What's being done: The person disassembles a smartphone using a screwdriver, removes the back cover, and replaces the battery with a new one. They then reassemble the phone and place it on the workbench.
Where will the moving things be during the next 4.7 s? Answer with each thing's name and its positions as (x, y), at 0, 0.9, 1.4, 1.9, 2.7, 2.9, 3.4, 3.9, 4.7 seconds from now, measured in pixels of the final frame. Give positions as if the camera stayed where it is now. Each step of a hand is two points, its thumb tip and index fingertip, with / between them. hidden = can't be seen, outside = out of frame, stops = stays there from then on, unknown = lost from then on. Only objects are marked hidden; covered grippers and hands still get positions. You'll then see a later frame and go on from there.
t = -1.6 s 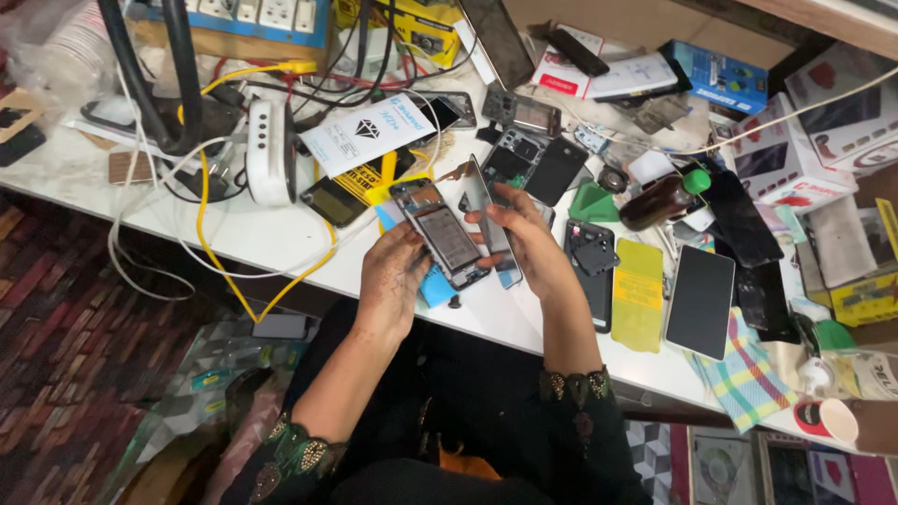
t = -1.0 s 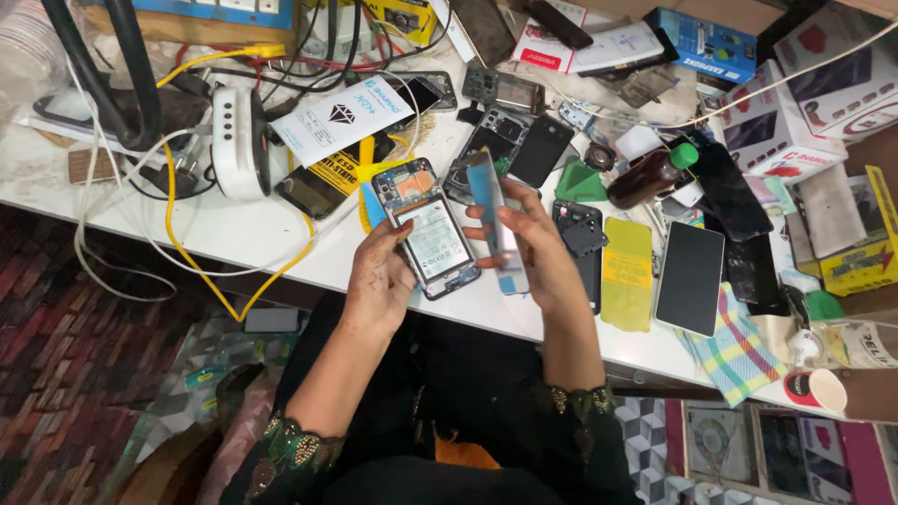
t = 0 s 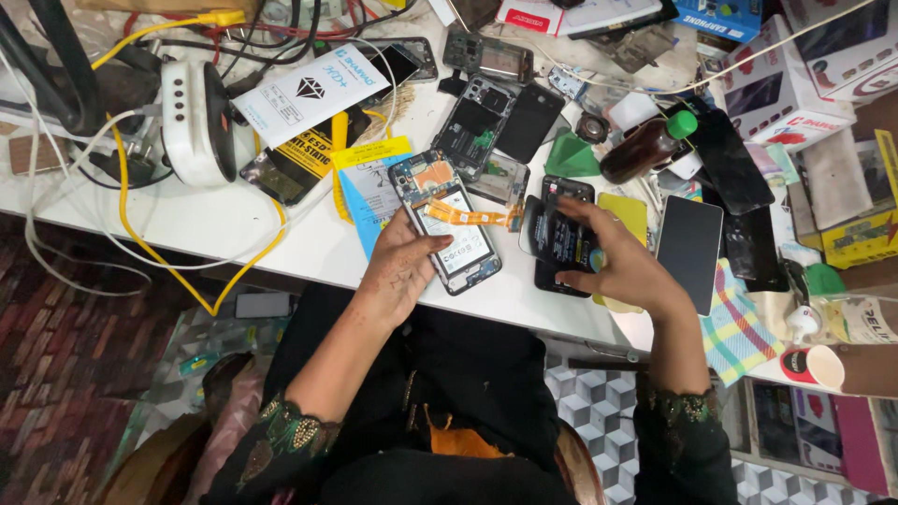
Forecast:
opened smartphone with exposed battery: (445, 222) (421, 221) (415, 216) (419, 211) (438, 199) (444, 202) (455, 199) (459, 194) (462, 195)
black Grovy card: (564, 237) (552, 247) (579, 257) stops
left hand: (448, 240)/(443, 193) (426, 231)/(420, 196) (415, 223)/(412, 195) (425, 226)/(410, 193) (448, 224)/(434, 200) (454, 227)/(440, 198) (466, 245)/(451, 187) (470, 244)/(452, 186) (477, 246)/(461, 191)
right hand: (558, 283)/(562, 200) (560, 288)/(554, 216) (469, 225)/(470, 193) (454, 225)/(461, 206) (465, 221)/(474, 208) (464, 223)/(470, 208) (471, 226)/(471, 208) stops

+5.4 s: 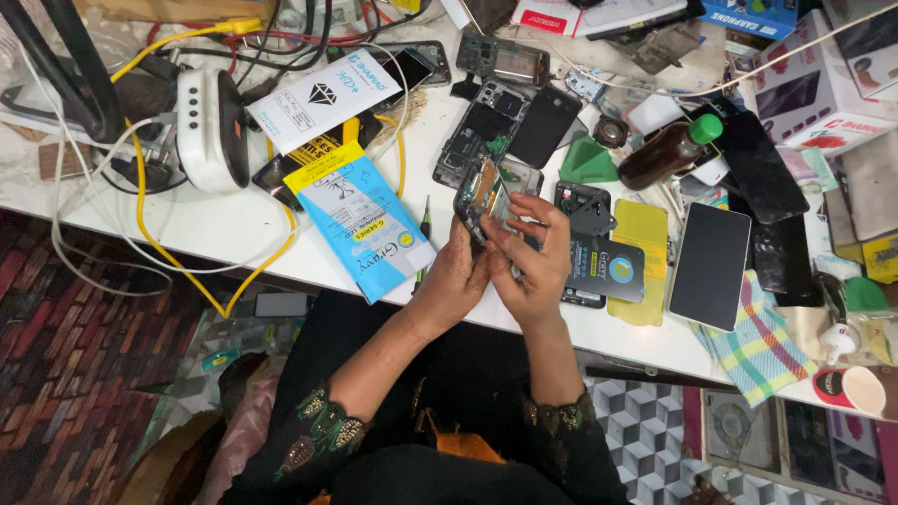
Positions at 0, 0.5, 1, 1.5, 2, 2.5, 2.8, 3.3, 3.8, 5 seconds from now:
right hand: (491, 245)/(487, 220) (488, 241)/(484, 220) (493, 243)/(487, 219) (492, 240)/(489, 216) (494, 237)/(491, 219) (499, 241)/(494, 219) (502, 248)/(493, 222) (502, 238)/(495, 221) (501, 234)/(494, 231) (502, 228)/(516, 226)

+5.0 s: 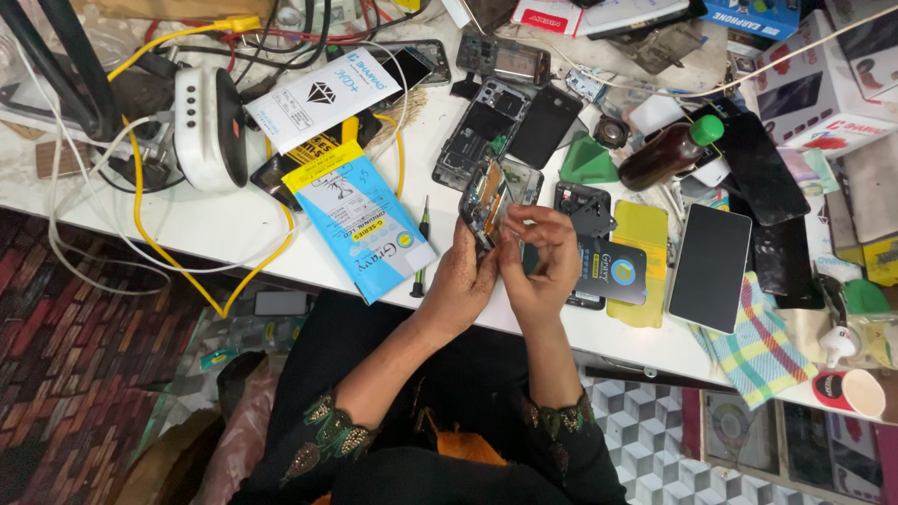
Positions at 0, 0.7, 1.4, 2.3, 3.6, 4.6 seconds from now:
right hand: (503, 231)/(517, 229) (501, 235)/(499, 215) (499, 238)/(498, 215) (496, 245)/(494, 216) (495, 252)/(491, 224) (559, 235)/(569, 235)

